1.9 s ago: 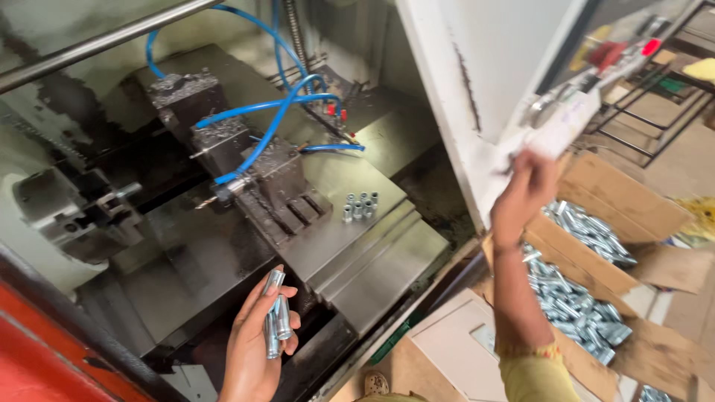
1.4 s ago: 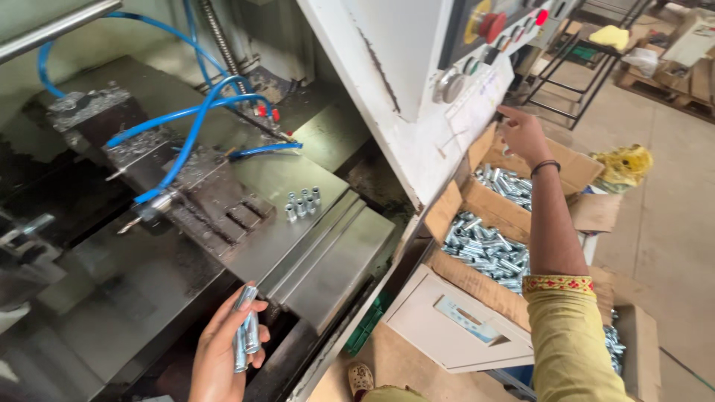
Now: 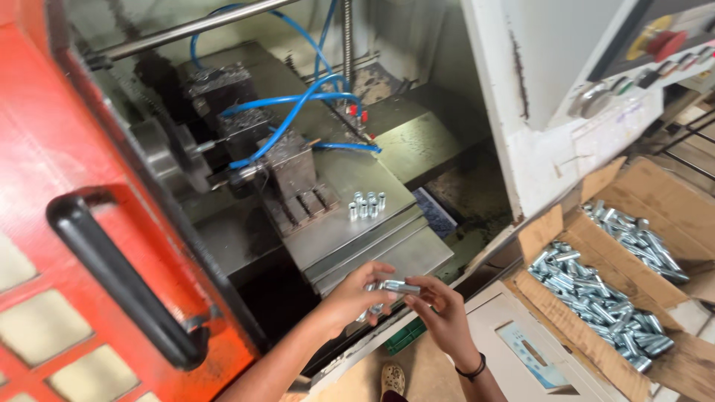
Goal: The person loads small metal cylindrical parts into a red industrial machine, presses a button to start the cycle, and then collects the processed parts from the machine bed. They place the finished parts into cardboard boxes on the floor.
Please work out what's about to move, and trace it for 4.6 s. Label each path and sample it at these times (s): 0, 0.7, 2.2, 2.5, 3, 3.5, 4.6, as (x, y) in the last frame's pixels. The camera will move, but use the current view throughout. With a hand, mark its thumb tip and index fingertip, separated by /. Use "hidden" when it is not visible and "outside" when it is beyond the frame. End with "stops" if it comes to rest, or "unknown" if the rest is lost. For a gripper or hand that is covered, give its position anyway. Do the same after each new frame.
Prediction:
small bunch of silver metal sleeves: (370, 306) (379, 290) (359, 269) (341, 262) (317, 238) (325, 247) (334, 250)
silver metal sleeve: (401, 287) (411, 287) (392, 250) (370, 226) (248, 189) (223, 124) (210, 146)
left hand: (392, 297)/(393, 273) (394, 297)/(396, 263) (365, 258)/(359, 237) (346, 237)/(339, 227) (308, 226)/(305, 211) (314, 237)/(310, 220) (327, 239)/(324, 224)
right hand: (408, 299)/(407, 281) (420, 294)/(417, 280) (409, 250)/(396, 245) (384, 222)/(371, 217) (249, 188)/(247, 178) (230, 119)/(223, 121) (219, 141)/(212, 136)

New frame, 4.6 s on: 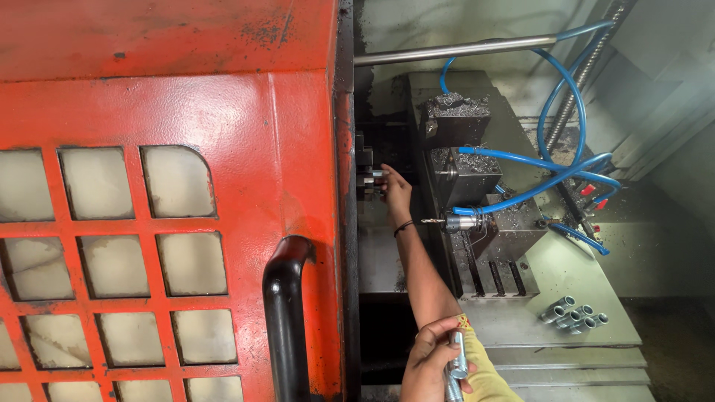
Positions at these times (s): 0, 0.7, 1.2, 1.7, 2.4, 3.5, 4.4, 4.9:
small bunch of silver metal sleeves: (456, 364) (462, 368) (447, 355) (420, 365) (412, 370) hidden hidden hidden
left hand: (454, 346)/(456, 323) (459, 353)/(462, 332) (441, 336)/(445, 314) (418, 346)/(426, 323) (413, 356)/(426, 340) (496, 381)/(502, 379) outside/(509, 401) outside
right hand: (387, 172)/(382, 164) (381, 170)/(383, 159) (376, 190)/(389, 170) outside outside outside outside outside

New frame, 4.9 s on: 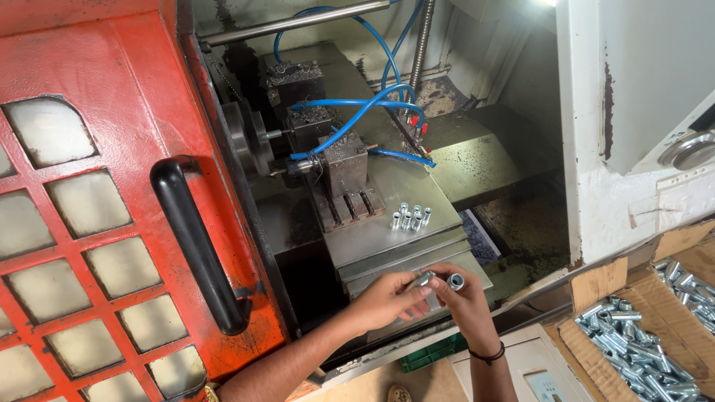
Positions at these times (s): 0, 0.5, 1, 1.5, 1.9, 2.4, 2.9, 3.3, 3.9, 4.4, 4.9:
silver metal sleeve: (273, 134) (273, 134) (273, 134) (273, 134) (273, 134) (284, 145) hidden hidden hidden (301, 223) (674, 213)
silver metal sleeve: (456, 281) (446, 288) (432, 277) (449, 240) (317, 215) (297, 132) (285, 146) (281, 146) (282, 145) (268, 142) (268, 142)
silver metal sleeve: (421, 280) (419, 290) (404, 268) (381, 261) (365, 248) (379, 265) (381, 268) (387, 273) (387, 273) (345, 258) (356, 266)
left hand: (427, 290)/(430, 286) (426, 300)/(426, 292) (412, 272)/(412, 276) (382, 253)/(391, 254) (362, 241)/(372, 235) (378, 253)/(387, 253) (382, 255)/(391, 256) (388, 261)/(396, 260) (387, 259)/(394, 260) (341, 248)/(355, 244) (362, 266)/(370, 257)
right hand: (431, 280)/(425, 273) (419, 289)/(412, 282) (430, 281)/(427, 266) (456, 253)/(442, 246) (331, 214)/(326, 212) (306, 129)/(302, 128) (295, 146)/(288, 138) (288, 140)/(285, 135) (286, 144)/(283, 130) (310, 213)/(304, 205) (704, 198)/outside

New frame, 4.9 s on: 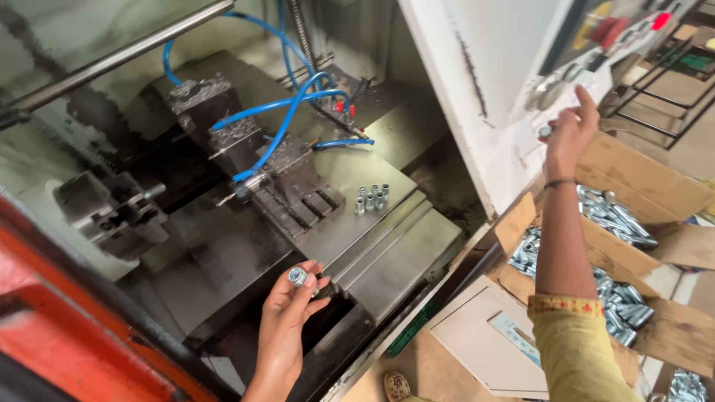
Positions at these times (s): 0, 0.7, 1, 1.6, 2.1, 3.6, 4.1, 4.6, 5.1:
silver metal sleeve: (153, 192) (153, 192) (153, 192) (153, 192) (153, 192) (153, 192) (153, 192) (153, 192) (146, 172)
silver metal sleeve: (302, 279) (306, 304) (317, 308) (359, 280) (374, 262) (390, 259) (350, 255) (238, 228) (178, 155)
left hand: (308, 278)/(313, 265) (311, 302)/(313, 286) (324, 302)/(329, 284) (353, 294)/(350, 272) (364, 276)/(365, 259) (371, 274)/(370, 262) (340, 254)/(323, 238) (353, 252)/(320, 229) (339, 241)/(339, 235)
right hand: (564, 112)/(575, 85) (561, 200)/(573, 181) (376, 328)/(357, 290) (363, 289)/(351, 279) (385, 261)/(371, 255) (405, 251)/(395, 246) (361, 252)/(348, 252) (241, 225)/(237, 220) (189, 150)/(183, 152)

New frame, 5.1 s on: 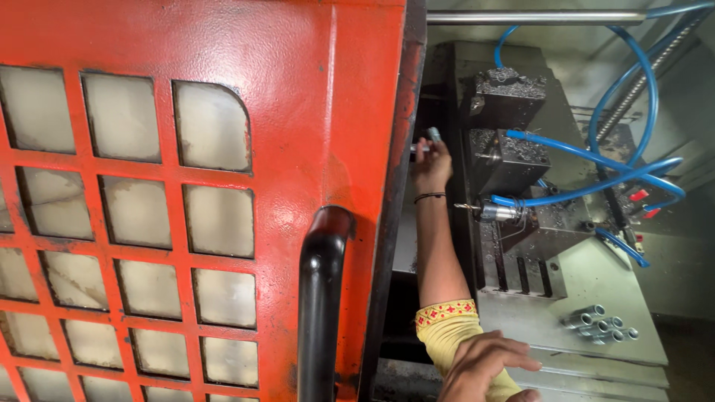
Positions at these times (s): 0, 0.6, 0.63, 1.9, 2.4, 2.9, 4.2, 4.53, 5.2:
silver metal sleeve: (416, 148) hidden hidden (455, 299) outside hidden hidden hidden hidden
silver metal sleeve: (433, 135) hidden hidden (406, 153) stops
left hand: (541, 390)/(532, 365) (537, 390)/(532, 381) (536, 391)/(531, 382) (478, 358)/(469, 309) (477, 372)/(487, 355) (440, 354)/(447, 348) outside outside/(486, 401) outside
right hand: (441, 135)/(435, 132) (422, 145)/(413, 140) (423, 143)/(412, 141) (447, 268)/(443, 250) outside outside outside outside outside

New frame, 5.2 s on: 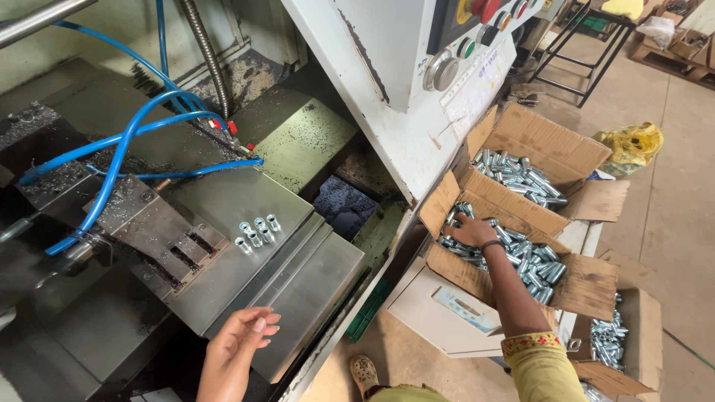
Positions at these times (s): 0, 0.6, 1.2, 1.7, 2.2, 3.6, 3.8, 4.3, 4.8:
large handful of silver metal sleeves: hidden (455, 223) (448, 223) (255, 243) (228, 251) (247, 267) (238, 280) (257, 290) (251, 290)
silver metal sleeve: hidden hidden hidden hidden hidden (216, 245) (158, 221) (115, 172) (106, 200)
left hand: (259, 322)/(268, 311) (265, 324)/(275, 313) (263, 300)/(285, 280) (221, 250)/(255, 243) (197, 247)/(232, 239) (204, 263)/(231, 237) (192, 276)/(222, 248) (211, 287)/(241, 256) (204, 287)/(238, 256)
right hand: (438, 231)/(454, 215) (440, 231)/(456, 219) (449, 215)/(438, 212) (252, 276)/(247, 262) (210, 286)/(209, 262) (230, 249)/(230, 249) (155, 214)/(156, 210) (121, 168)/(113, 169) (109, 186)/(98, 184)

